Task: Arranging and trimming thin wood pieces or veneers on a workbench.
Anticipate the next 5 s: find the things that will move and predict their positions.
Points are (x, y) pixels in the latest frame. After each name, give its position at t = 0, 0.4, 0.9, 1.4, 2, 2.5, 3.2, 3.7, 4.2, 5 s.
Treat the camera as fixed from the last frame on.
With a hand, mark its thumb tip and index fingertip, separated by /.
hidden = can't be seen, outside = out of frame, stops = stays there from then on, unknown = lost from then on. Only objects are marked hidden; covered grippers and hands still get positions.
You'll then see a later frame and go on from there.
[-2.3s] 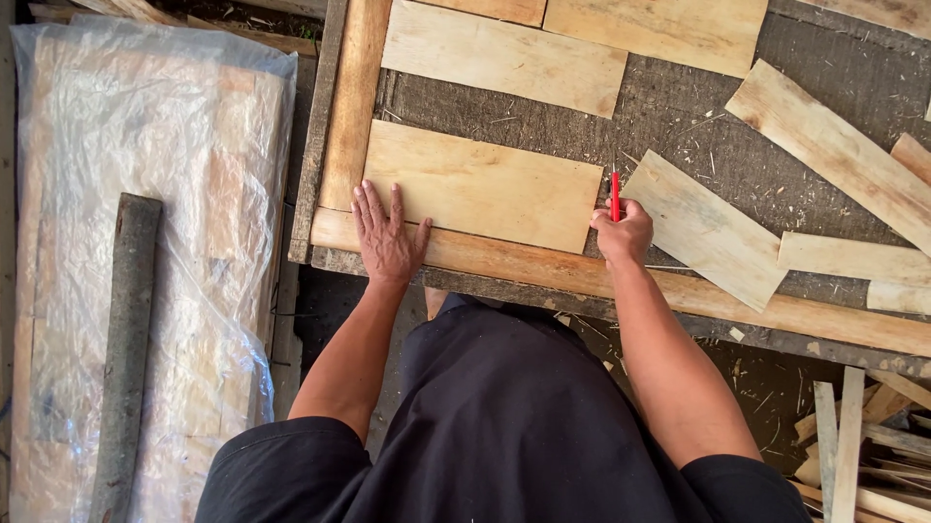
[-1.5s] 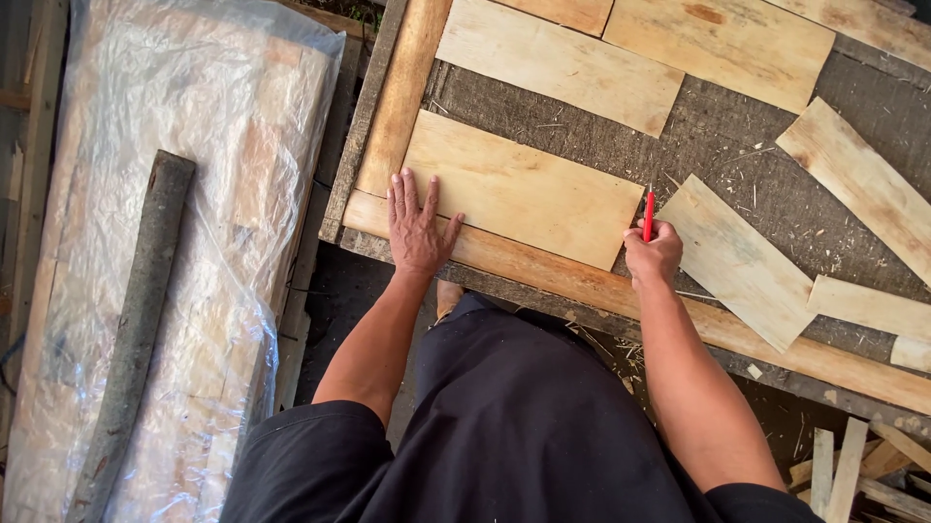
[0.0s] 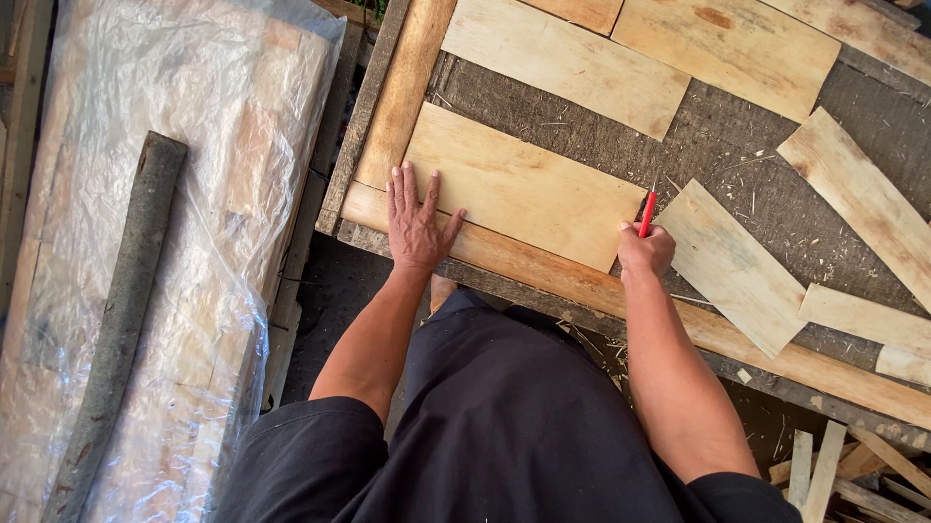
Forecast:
red utility knife: (647, 214) (643, 213) (635, 217) (636, 218) (641, 218) (638, 217) (704, 253) (818, 265) (872, 226) (883, 231)
long veneer strip with dark streaks: (866, 203) (866, 203) (866, 203) (866, 203) (866, 203) (866, 203) (866, 203) (866, 203) outside outside
left hand: (464, 210)/(433, 168) (466, 211)/(433, 167) (464, 207)/(432, 164) (464, 208)/(429, 166) (487, 235)/(449, 192) (487, 235)/(448, 192) (495, 229)/(456, 189) (621, 266)/(621, 216) (673, 306)/(680, 258) (685, 236)/(668, 202)
right hand: (623, 225)/(632, 229) (621, 223)/(632, 228) (622, 229)/(625, 234) (621, 230)/(626, 233) (623, 232)/(629, 233) (621, 233)/(627, 233) (694, 252)/(697, 266) (813, 277)/(825, 273) (856, 251)/(916, 203) (869, 262)/outside

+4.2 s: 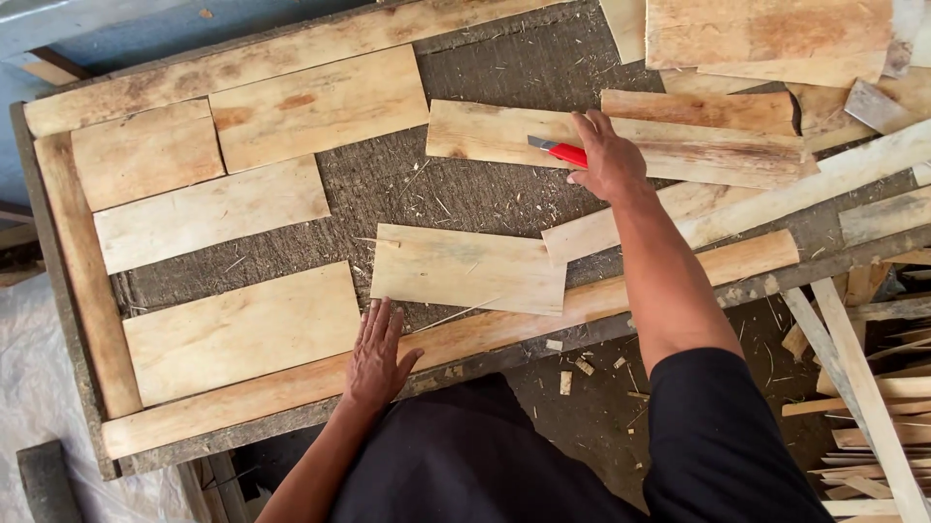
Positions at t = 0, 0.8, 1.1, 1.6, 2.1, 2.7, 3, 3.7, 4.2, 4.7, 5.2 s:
red utility knife: (566, 153) (559, 161) (584, 222) (587, 178) (573, 163) (531, 158) (499, 234) (474, 336) (651, 311) (744, 221) (750, 158)
pale rectangular veneer sheet: (468, 269) (468, 269) (468, 269) (468, 269) (497, 283) (514, 269) (527, 270) (508, 297) (528, 280) (565, 260) (564, 232)
long veneer strip with dark streaks: (618, 144) (597, 140) (628, 201) (620, 214) (620, 214) (633, 203) (643, 208) (632, 214) (646, 202) (679, 157) (650, 117)
orange-brown veneer sheet: (698, 112) (698, 112) (698, 112) (698, 112) (673, 131) (630, 112) (592, 152) (523, 243) (531, 222) (543, 187) (524, 162)
narrow pale veneer strip: (611, 227) (611, 227) (611, 227) (611, 227) (611, 227) (611, 227) (611, 227) (706, 211) (734, 189) (798, 169) (780, 127)
left hand: (422, 350)/(398, 307) (396, 283)/(362, 265) (387, 283)/(365, 270) (399, 276)/(386, 271) (420, 273)/(415, 267) (435, 257)/(436, 252) (458, 256)/(457, 258) (430, 260)/(436, 271) (448, 262)/(445, 250) (430, 246)/(425, 231) (418, 237)/(412, 223)
right hand: (573, 182)/(581, 112) (573, 193)/(567, 108) (599, 246)/(582, 178) (586, 194)/(594, 170) (589, 173)/(596, 150) (553, 138)/(556, 139) (515, 212)/(521, 211) (477, 332)/(477, 317) (631, 291)/(628, 282) (728, 209)/(733, 199) (732, 142)/(733, 147)

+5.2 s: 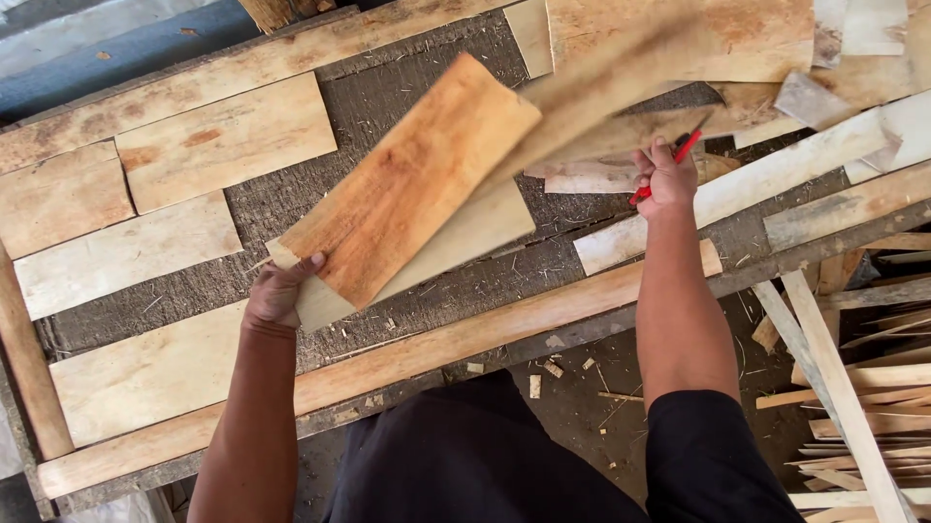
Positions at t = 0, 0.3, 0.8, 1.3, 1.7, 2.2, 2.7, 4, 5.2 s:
red utility knife: (679, 154) (626, 161) (594, 183) (749, 198) (674, 242) (517, 270) (448, 254) (242, 226) (220, 222)
pale rectangular veneer sheet: (422, 254) (434, 225) (437, 230) (483, 249) (286, 273) stops
long veneer strip with dark streaks: (541, 123) (501, 79) (530, 68) (570, 75) (574, 31) stops
orange-brown veneer sheet: (410, 179) (408, 138) (415, 154) (482, 179) (526, 144) stops
short stained yellowish veneer piece: (599, 174) (599, 174) (636, 163) (647, 155) (597, 209) (435, 233) (318, 239) (189, 260) (175, 263)
narrow pale veneer strip: (626, 135) (603, 115) (601, 129) (469, 101) stops
left hand: (317, 258)/(317, 243) (329, 233)/(331, 222) (340, 238)/(339, 227) (413, 246)/(413, 241) (451, 222)/(433, 220) (426, 251)/(424, 242) (321, 270)/(316, 274) (142, 341)/(130, 334) (159, 329)/(130, 308)
right hand: (658, 138)/(663, 143) (601, 178)/(612, 152) (600, 191)/(604, 171) (738, 171)/(737, 167) (633, 223)/(634, 223) (491, 270)/(491, 243) (417, 268)/(426, 251) (234, 239)/(240, 234) (215, 239)/(224, 235)

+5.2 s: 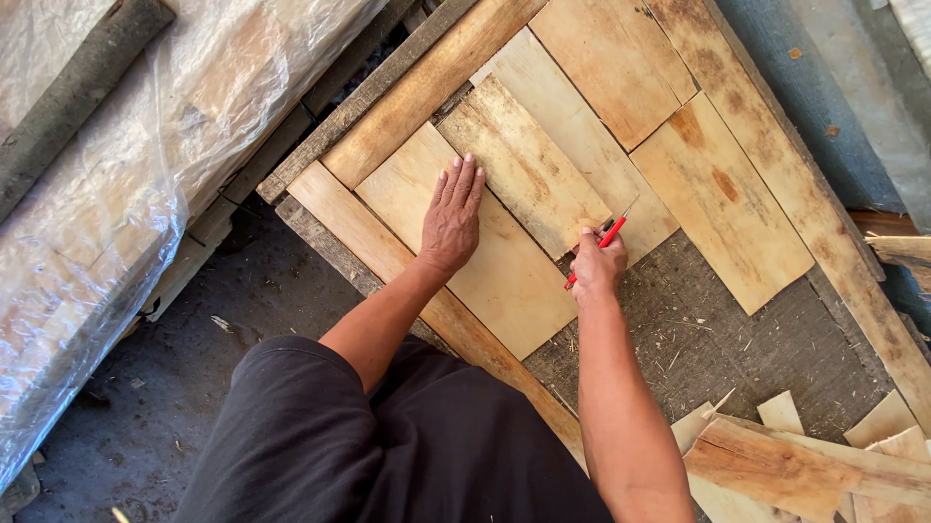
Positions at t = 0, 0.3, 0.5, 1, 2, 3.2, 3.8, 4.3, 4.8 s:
red utility knife: (611, 232) (611, 230) (616, 230) (615, 229) (616, 229) (628, 243) (540, 151) (503, 116) (502, 115)
short stained yellowish veneer piece: (524, 167) (524, 165) (525, 165) (525, 166) (525, 166) (521, 166) (514, 164) (500, 158) (499, 159)
left hand: (465, 207)/(478, 167) (469, 207)/(479, 167) (470, 206)/(480, 166) (471, 207)/(479, 167) (470, 208)/(480, 167) (519, 200)/(492, 159) (521, 202)/(509, 147) stops
right hand: (585, 225)/(590, 231) (583, 225)/(593, 230) (585, 230)/(598, 228) (585, 231)/(599, 228) (586, 229)/(600, 227) (601, 234)/(609, 234) (547, 167)/(548, 140) (516, 133)/(512, 104) (514, 129)/(511, 104)

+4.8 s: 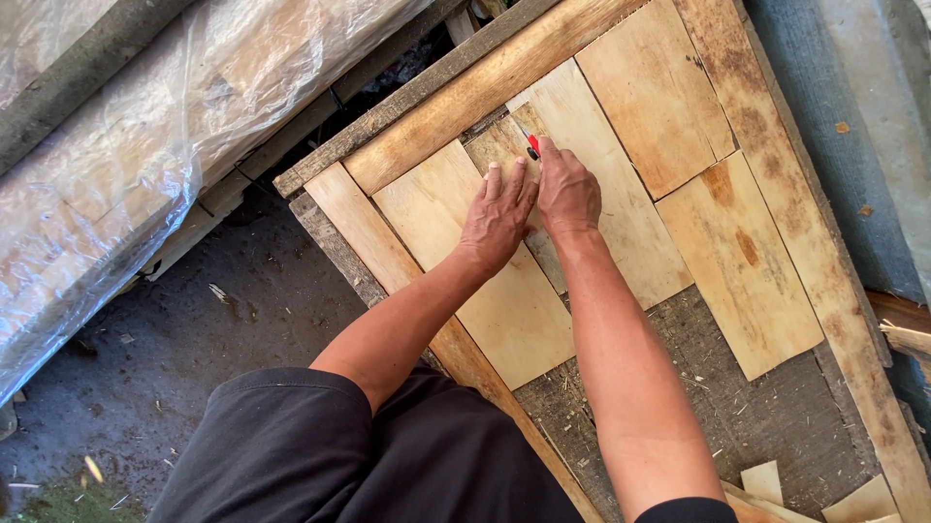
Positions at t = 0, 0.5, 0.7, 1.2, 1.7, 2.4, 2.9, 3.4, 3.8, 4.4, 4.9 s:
red utility knife: (534, 145) (534, 145) (533, 145) (533, 145) (529, 144) (548, 134) (691, 248) (676, 412) (670, 396) (672, 385) (667, 391)
short stained yellowish veneer piece: (524, 189) (524, 189) (523, 189) (525, 187) (521, 184) (530, 176) (623, 263) (613, 399) (619, 397) stops
left hand: (534, 234)/(536, 175) (533, 233)/(535, 175) (532, 232)/(534, 174) (533, 232)/(534, 176) (530, 227)/(532, 176) (528, 217)/(483, 186) (580, 275)/(590, 253) (590, 387)/(596, 369) (577, 418)/(603, 394) (555, 436)/(599, 403) (554, 438)/(598, 406)
right hand: (544, 162)/(546, 136) (546, 163)/(547, 136) (545, 165)/(547, 136) (543, 171)/(547, 136) (536, 164)/(543, 142) (558, 160)/(566, 123) (672, 274)/(712, 235) (661, 418)/(690, 409) (654, 406)/(676, 394) (650, 407)/(677, 388) (642, 408)/(673, 393)

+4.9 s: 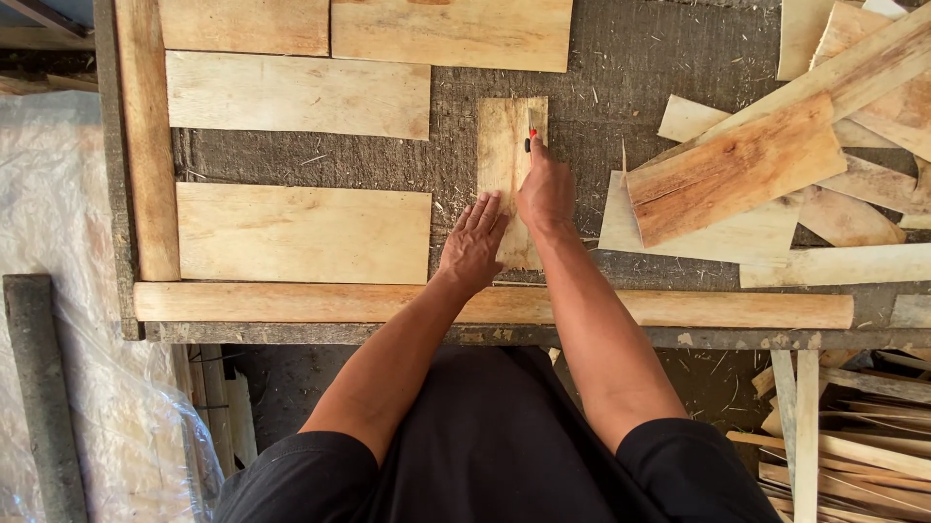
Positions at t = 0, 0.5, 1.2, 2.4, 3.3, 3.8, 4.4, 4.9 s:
red utility knife: (532, 138) (532, 152) (531, 174) (525, 206) (526, 223) (527, 233) (525, 257) (525, 267)
right hand: (535, 172)/(539, 133) (539, 184)/(541, 149) (539, 203)/(542, 170) (529, 232)/(536, 203) (523, 250)/(532, 219) (525, 261)/(533, 229) (523, 285)/(533, 253) (524, 294)/(532, 262)

